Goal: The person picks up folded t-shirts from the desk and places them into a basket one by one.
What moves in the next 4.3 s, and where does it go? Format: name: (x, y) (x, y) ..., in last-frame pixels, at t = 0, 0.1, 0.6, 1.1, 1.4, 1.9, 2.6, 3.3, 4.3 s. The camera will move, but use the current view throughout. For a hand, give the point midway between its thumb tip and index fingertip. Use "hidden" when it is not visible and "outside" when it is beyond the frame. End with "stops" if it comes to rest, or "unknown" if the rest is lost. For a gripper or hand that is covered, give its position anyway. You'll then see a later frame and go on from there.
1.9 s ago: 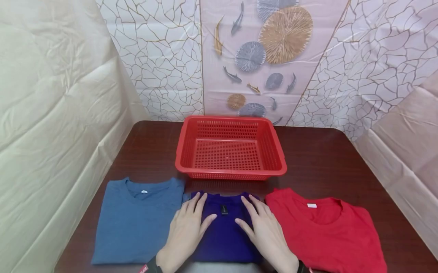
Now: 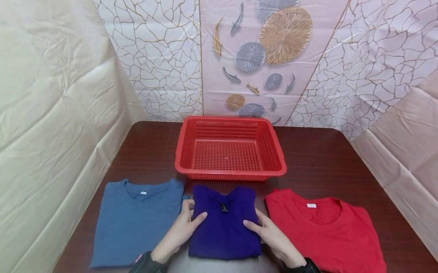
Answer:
folded purple t-shirt: (224, 224) (225, 224) (228, 221) (232, 190) (234, 164) (235, 140) (229, 152) (227, 155) (227, 155)
left hand: (207, 207) (207, 205) (207, 202) (209, 174) (213, 152) (216, 132) (215, 141) (218, 148) (209, 169)
right hand: (247, 211) (249, 211) (257, 208) (262, 181) (263, 160) (259, 138) (255, 145) (247, 152) (239, 174)

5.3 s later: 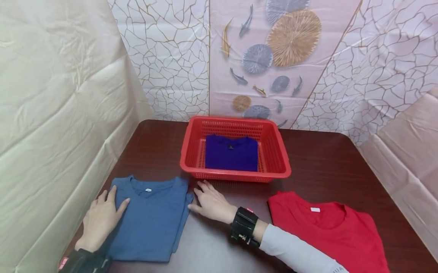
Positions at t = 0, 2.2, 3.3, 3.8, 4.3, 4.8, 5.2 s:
folded blue t-shirt: (145, 218) (140, 201) (220, 150) (235, 147) (235, 150) stops
left hand: (128, 193) (119, 176) (198, 132) (216, 133) (217, 139) (214, 133) (223, 161)
right hand: (196, 197) (174, 180) (248, 138) (261, 136) (262, 141) (262, 143) (250, 162)

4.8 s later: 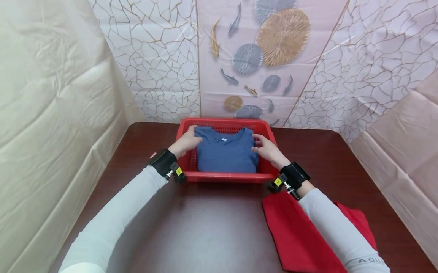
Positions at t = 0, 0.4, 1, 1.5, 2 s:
left hand: (206, 135) (216, 162) (217, 158) (250, 180) (282, 206)
right hand: (255, 143) (243, 163) (247, 159) (274, 173) (318, 201)

